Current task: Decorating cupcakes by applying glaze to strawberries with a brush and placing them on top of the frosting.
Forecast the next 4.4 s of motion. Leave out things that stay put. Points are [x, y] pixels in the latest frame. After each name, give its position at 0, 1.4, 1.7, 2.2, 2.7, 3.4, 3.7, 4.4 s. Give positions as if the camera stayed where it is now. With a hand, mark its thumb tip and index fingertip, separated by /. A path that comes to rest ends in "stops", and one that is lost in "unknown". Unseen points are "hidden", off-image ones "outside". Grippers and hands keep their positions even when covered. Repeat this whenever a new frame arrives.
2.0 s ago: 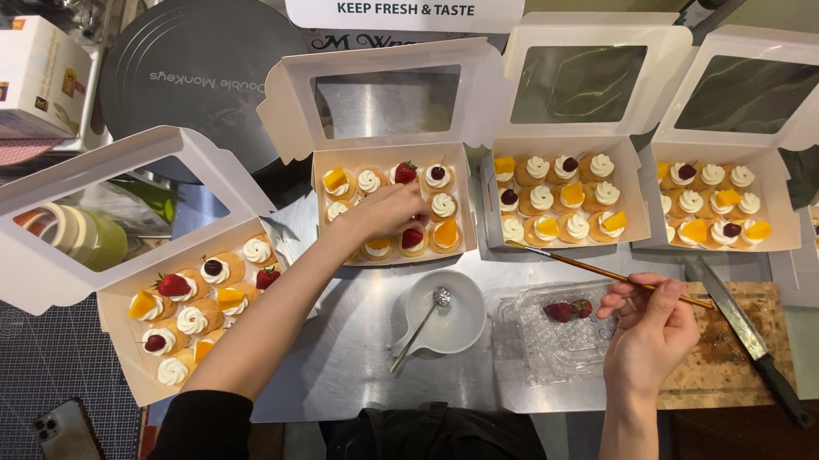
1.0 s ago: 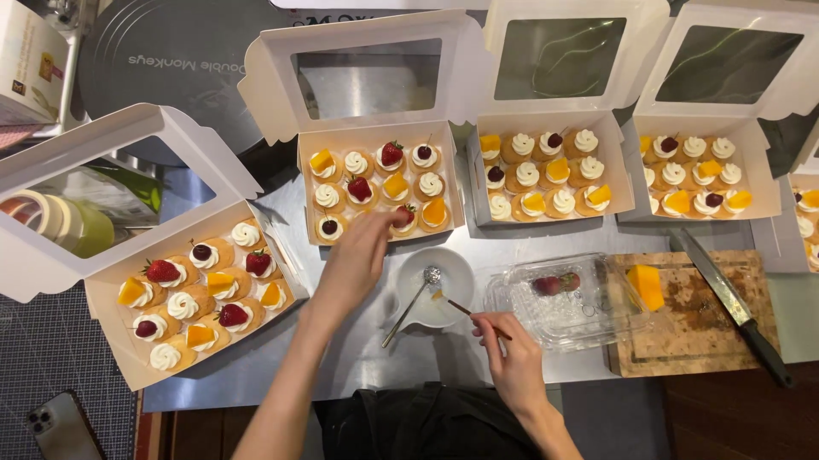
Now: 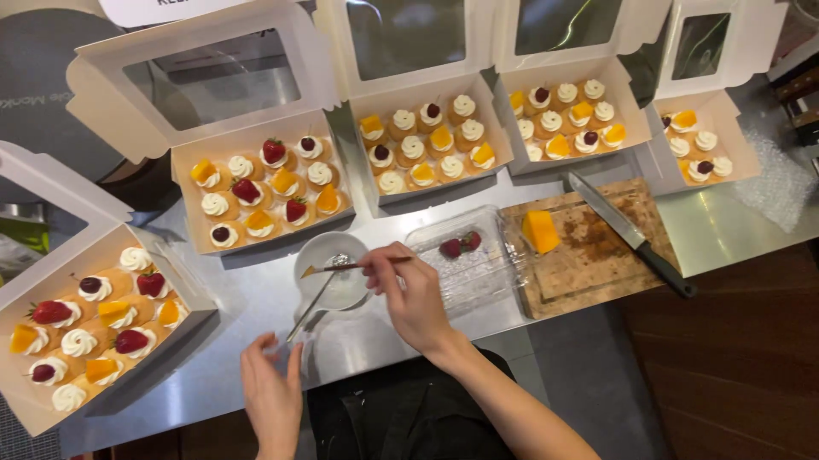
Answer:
wooden-handled glaze brush: [358, 266] [551, 202] [532, 195] [589, 180] [638, 192] [616, 196] [585, 193] [523, 170]
strawberry with green leaves: [450, 248] [569, 283] [553, 272] [476, 242] [475, 275] [452, 261] [444, 256] [444, 256]
round red strawberry: [471, 240] [471, 240] [471, 240] [471, 240] [471, 240] [466, 225] [539, 281] [526, 236]
left hand: [310, 348]/[284, 334] [550, 297]/[537, 268] [548, 291]/[526, 263] [455, 257]/[483, 233] [474, 286]/[471, 261] [477, 237]/[462, 229] [542, 294]/[525, 269] [510, 233]/[511, 228]
right hand: [385, 261]/[368, 266] [622, 212]/[596, 212] [625, 203]/[589, 204] [671, 195]/[640, 195] [699, 205]/[669, 203] [684, 211]/[653, 209] [657, 205]/[626, 205] [586, 158]/[554, 168]

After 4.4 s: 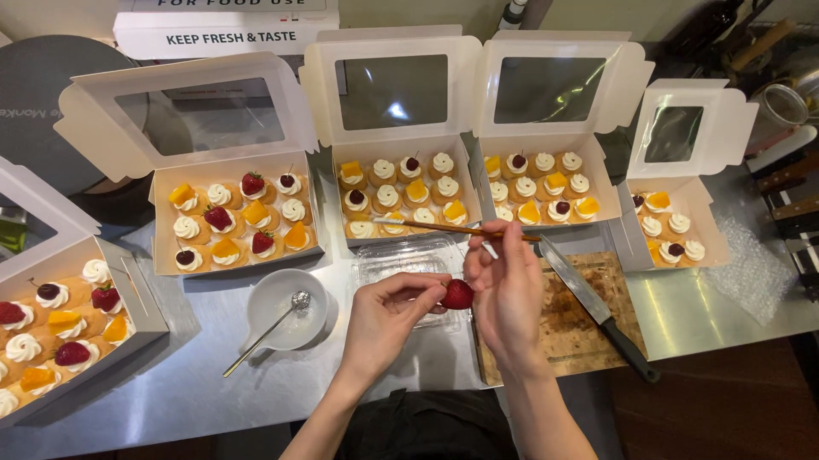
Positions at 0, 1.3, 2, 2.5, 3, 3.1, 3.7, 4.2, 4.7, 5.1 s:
wooden-handled glaze brush: [458, 230] [475, 276] [301, 302] [308, 298] [366, 265] [369, 275] [373, 287] [387, 286] [394, 283] [423, 256]
round red strawberry: [457, 295] [372, 237] [195, 347] [190, 319] [290, 267] [293, 267] [284, 247] [287, 240] [299, 236] [321, 228]
left hand: [440, 291]/[444, 285] [355, 238]/[357, 236] [186, 364]/[188, 360] [177, 335]/[183, 331] [275, 271]/[280, 269] [276, 267]/[283, 268] [266, 249]/[271, 250] [272, 242]/[276, 243] [284, 238]/[288, 237] [308, 229]/[311, 228]
right hand: [518, 227]/[488, 233] [506, 279]/[482, 286] [305, 301]/[307, 304] [307, 291]/[312, 296] [398, 262]/[378, 271] [402, 273]/[385, 284] [399, 298]/[385, 298] [406, 297]/[391, 292] [413, 294]/[396, 288] [444, 267]/[426, 262]

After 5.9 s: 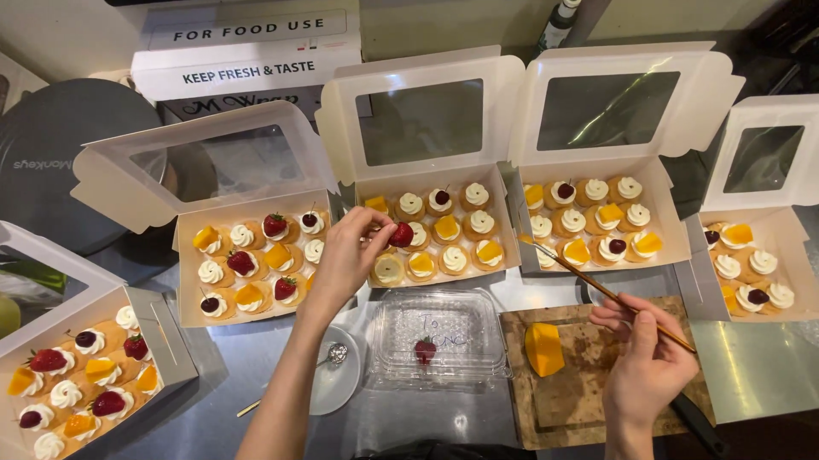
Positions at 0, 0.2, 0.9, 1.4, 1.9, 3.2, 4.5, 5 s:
wooden-handled glaze brush: [607, 293] [608, 290] [602, 292] [604, 292] [601, 292] [605, 294] [353, 383] hidden
strawberry with green leaves: [425, 349] [425, 349] [425, 349] [425, 349] [425, 349] [425, 349] [425, 349] [429, 365]
round red strawberry: [401, 235] [392, 252] [384, 265] [381, 266] [381, 265] [384, 267] stops
clear plastic clamshell with handwriting: [435, 339] [435, 339] [435, 339] [435, 339] [435, 339] [435, 339] [435, 339] [462, 354]
left hand: [394, 229]/[393, 230] [390, 247]/[382, 247] [378, 259]/[373, 261] [378, 258]/[372, 259] [377, 257]/[372, 259] [380, 261]/[377, 258] [433, 422]/[433, 404] [433, 340]/[431, 321]
right hand: [644, 307]/[623, 298] [642, 303]/[623, 295] [638, 307]/[620, 299] [641, 308]/[621, 299] [638, 307]/[619, 300] [644, 310]/[625, 300] [488, 429]/[480, 411] [486, 403]/[499, 409]

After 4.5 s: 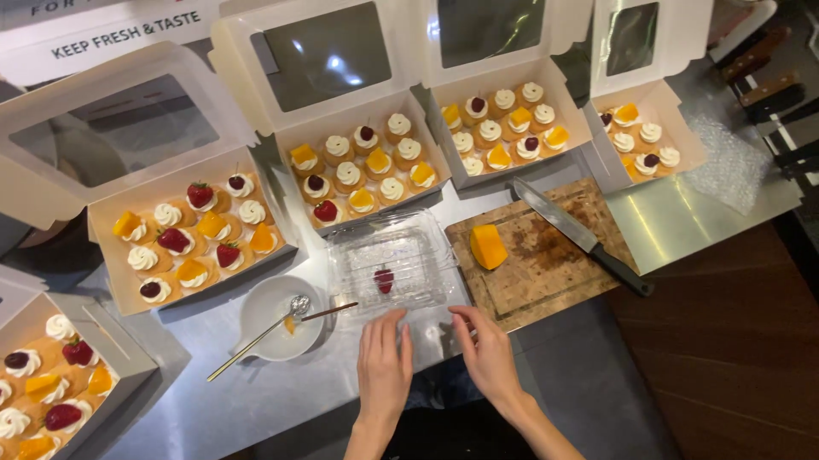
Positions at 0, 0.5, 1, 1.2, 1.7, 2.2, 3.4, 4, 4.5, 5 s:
strawberry with green leaves: [384, 280] [388, 285] [778, 326] outside outside stops
clear plastic clamshell with handwriting: [390, 271] [409, 261] outside outside outside stops
left hand: [404, 327]/[401, 312] [395, 276]/[389, 261] unknown
right hand: [454, 320]/[445, 310] [451, 308]/[463, 308] outside outside outside outside outside outside outside outside

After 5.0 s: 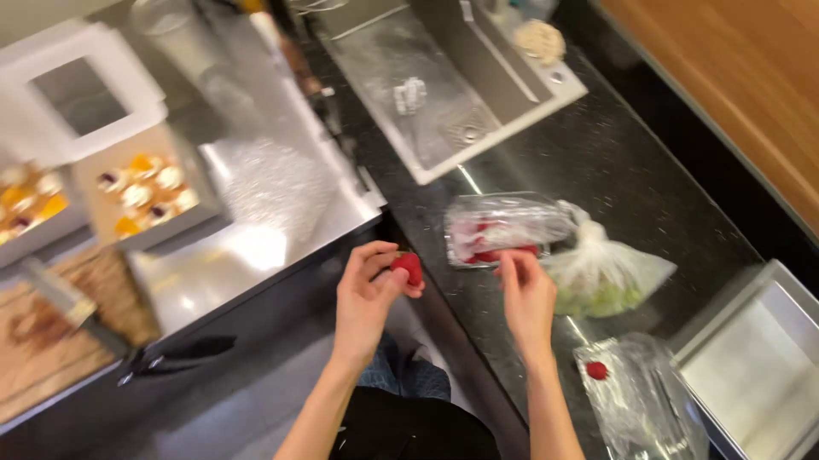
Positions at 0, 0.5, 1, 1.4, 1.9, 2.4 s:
clear clamshell full of strawberries: [502, 231] [229, 353] hidden hidden hidden hidden
large red strawberry: [407, 268] [50, 407] outside outside outside outside
left hand: [402, 270]/[395, 250] [57, 435]/[26, 416] outside outside outside outside
right hand: [500, 257]/[492, 257] [96, 414]/[90, 391] outside outside outside outside

